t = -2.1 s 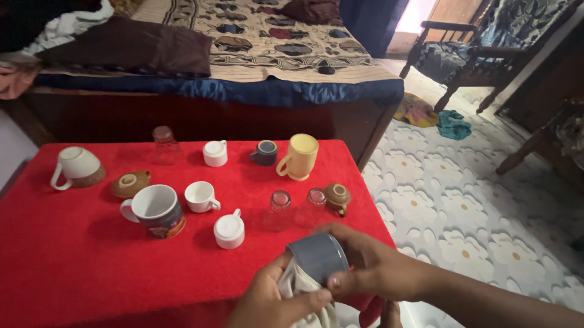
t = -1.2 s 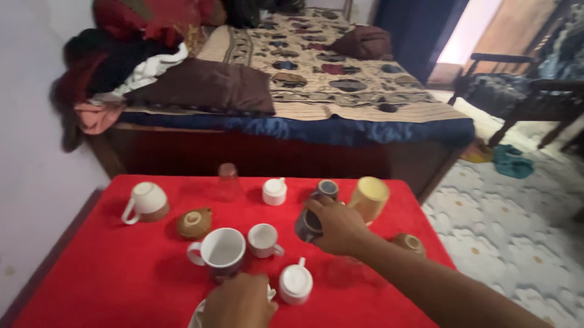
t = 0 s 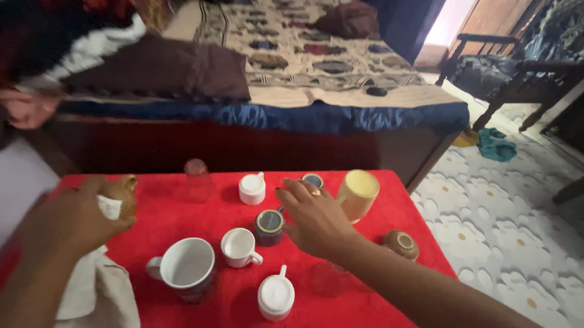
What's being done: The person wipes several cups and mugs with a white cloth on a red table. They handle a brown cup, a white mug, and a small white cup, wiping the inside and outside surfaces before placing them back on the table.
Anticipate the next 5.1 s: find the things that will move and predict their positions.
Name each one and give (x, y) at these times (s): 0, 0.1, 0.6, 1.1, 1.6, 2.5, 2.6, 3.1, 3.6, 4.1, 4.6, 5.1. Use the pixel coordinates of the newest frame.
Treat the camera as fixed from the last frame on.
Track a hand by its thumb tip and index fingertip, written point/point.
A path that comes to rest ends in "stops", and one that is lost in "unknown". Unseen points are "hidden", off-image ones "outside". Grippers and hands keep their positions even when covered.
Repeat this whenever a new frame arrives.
brown ceramic cup: (119, 198) (107, 192) outside outside outside outside outside outside outside outside outside outside
white cloth: (96, 282) (66, 287) outside hidden hidden outside outside outside outside outside outside outside
left hand: (136, 225)/(108, 189) (127, 228)/(95, 182) outside outside outside outside outside outside outside outside outside outside
right hand: (286, 228)/(280, 191) (294, 235)/(291, 193) outside outside outside outside outside outside outside outside outside outside

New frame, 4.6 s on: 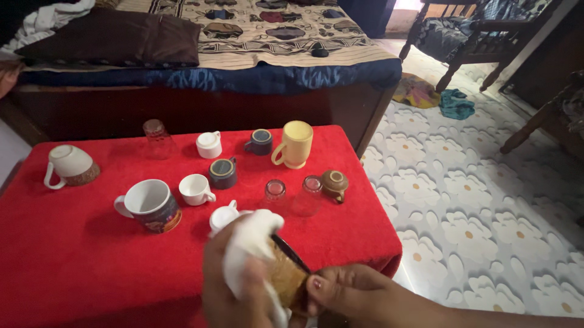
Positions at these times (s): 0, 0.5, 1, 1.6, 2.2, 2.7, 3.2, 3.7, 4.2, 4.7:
brown ceramic cup: (284, 272) (272, 274) (282, 280) (281, 299) (267, 277) (293, 303) (269, 276) (280, 304) (272, 275) (285, 293)
white cloth: (250, 248) (234, 249) (249, 249) (236, 249) (244, 285) (225, 246) (254, 301) (223, 247) (264, 313) (235, 251)
left hand: (264, 252)/(253, 225) (230, 244)/(232, 223) (250, 253)/(251, 226) (291, 275)/(273, 256) (237, 233)/(255, 229) (312, 275)/(299, 259) (231, 233)/(261, 229) (290, 282)/(269, 249) (234, 236)/(266, 234) (276, 278)/(261, 240)
right hand: (317, 282)/(316, 305) (307, 281)/(302, 306) (314, 302)/(315, 325) (311, 286)/(306, 310) (302, 300)/(298, 317) (325, 294)/(311, 307) (305, 300)/(299, 305) (309, 300)/(301, 320) (307, 291)/(310, 308) (313, 300)/(312, 318)

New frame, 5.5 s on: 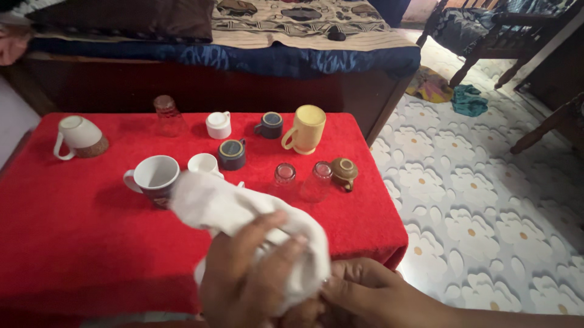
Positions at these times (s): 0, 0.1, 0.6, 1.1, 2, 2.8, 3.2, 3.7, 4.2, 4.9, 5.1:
brown ceramic cup: (299, 290) (306, 291) (277, 254) (306, 291) (313, 289) (295, 263) (298, 257) (282, 260) (302, 267) (296, 268) (319, 295)
white cloth: (254, 223) (245, 223) (268, 294) (239, 218) (235, 215) (269, 230) (265, 221) (255, 237) (258, 216) (270, 228) (297, 243)
left hand: (313, 268)/(293, 237) (323, 268)/(310, 240) (238, 211)/(268, 210) (327, 264)/(312, 232) (332, 257)/(324, 231) (278, 240)/(276, 213) (277, 226)/(270, 202) (231, 216)/(265, 207) (301, 249)/(283, 218) (261, 225)/(279, 213) (300, 258)/(301, 226)
right hand: (323, 280)/(309, 302) (326, 283)/(310, 302) (314, 287)/(307, 294) (330, 279)/(318, 299) (327, 263)/(313, 278) (316, 266)/(315, 289) (322, 269)/(320, 289) (318, 275)/(317, 299) (322, 272)/(317, 293) (319, 310)/(305, 269) (324, 322)/(302, 264)

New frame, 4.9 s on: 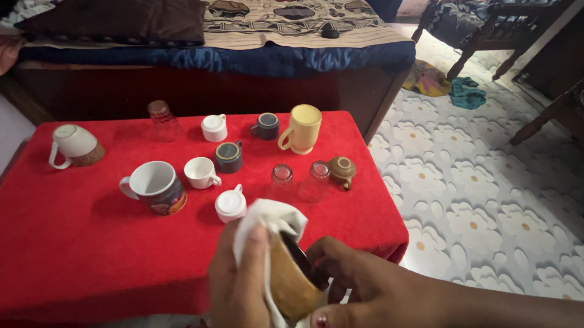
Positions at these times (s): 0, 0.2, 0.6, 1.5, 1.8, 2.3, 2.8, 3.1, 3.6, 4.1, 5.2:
brown ceramic cup: (292, 275) (315, 302) (306, 294) (305, 282) (315, 270) (336, 258) (340, 241) (348, 227) (338, 252) (339, 247) (328, 244)
white cloth: (265, 235) (291, 251) (290, 234) (274, 238) (269, 234) (276, 240) (273, 235) (264, 243) (283, 238) (291, 240) (292, 269)
left hand: (255, 232)/(274, 219) (295, 266)/(295, 234) (274, 236)/(307, 227) (275, 236)/(283, 224) (278, 228)/(282, 213) (295, 238)/(292, 221) (281, 233)/(284, 221) (250, 224)/(263, 210) (288, 237)/(293, 223) (285, 251)/(290, 215) (274, 242)/(287, 226)
right hand: (315, 319)/(301, 275) outside/(299, 270) (337, 324)/(296, 252) (297, 322)/(299, 253) (320, 290)/(300, 240) (339, 291)/(315, 225) (346, 262)/(323, 209) (368, 218)/(329, 201) (341, 263)/(322, 218) (342, 257)/(324, 219) (328, 282)/(313, 204)

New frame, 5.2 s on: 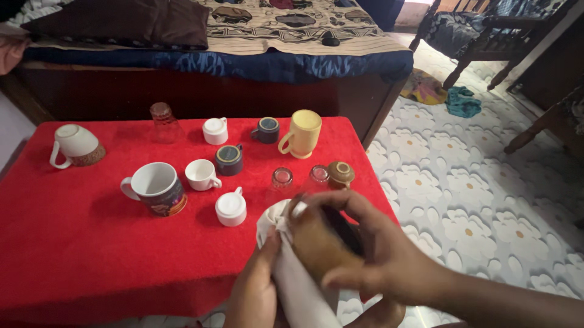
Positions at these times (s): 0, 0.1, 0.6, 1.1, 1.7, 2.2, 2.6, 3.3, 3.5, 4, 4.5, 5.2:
brown ceramic cup: (327, 244) (316, 264) (307, 280) (300, 274) (306, 270) (300, 277) (302, 253) (322, 259) (330, 247) (329, 255) (316, 251) (326, 279)
white cloth: (290, 269) (277, 232) (284, 229) (277, 230) (284, 230) (280, 231) (276, 274) (284, 246) (313, 275) (312, 275) (277, 270) (296, 253)
left hand: (273, 242)/(286, 227) (278, 248)/(285, 226) (274, 243)/(301, 239) (267, 239)/(296, 233) (269, 240)/(297, 237) (265, 241)/(285, 237) (261, 234)/(287, 244) (289, 233)/(286, 239) (331, 271)/(307, 254) (336, 276)/(308, 262) (342, 270)/(328, 253) (303, 246)/(302, 226)
right hand: (328, 279)/(313, 204) (313, 313)/(304, 221) (303, 324)/(300, 236) (295, 317)/(298, 230) (298, 316)/(302, 231) (296, 321)/(302, 232) (299, 272)/(303, 236) (339, 225)/(301, 243) (340, 222)/(307, 238) (333, 225)/(309, 266) (333, 225)/(300, 248) (326, 236)/(297, 270)

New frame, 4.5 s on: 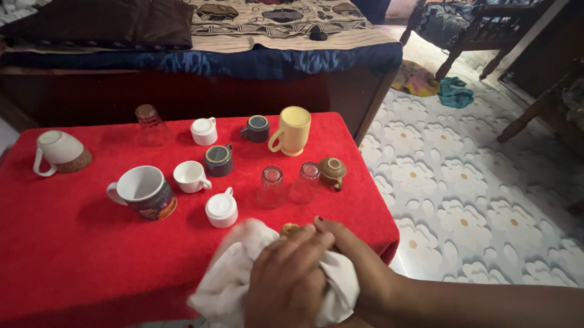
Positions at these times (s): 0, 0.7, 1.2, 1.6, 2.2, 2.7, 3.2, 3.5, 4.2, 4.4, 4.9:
brown ceramic cup: (306, 251) (318, 278) (330, 280) hidden hidden hidden (323, 278) (334, 277) (323, 275) stops
white cloth: (265, 272) (286, 253) (271, 258) (275, 264) (273, 261) (306, 267) (296, 260) (287, 259) (293, 260) (297, 259) (298, 256)
left hand: (331, 268)/(316, 252) (293, 246)/(292, 225) (316, 251)/(312, 228) (334, 252)/(329, 267) (337, 261)/(335, 264) (325, 270)/(315, 253) (300, 253)/(299, 233) (321, 262)/(306, 235) (297, 248)/(294, 228) (300, 257)/(293, 233) (300, 248)/(297, 226)
right hand: (324, 223)/(291, 248) (318, 234)/(290, 269) (328, 234)/(294, 262) (324, 227)/(302, 257) (330, 225)/(305, 251) (326, 228)/(300, 255) (322, 231)/(291, 263) (328, 228)/(300, 252) (323, 231)/(295, 262) stops

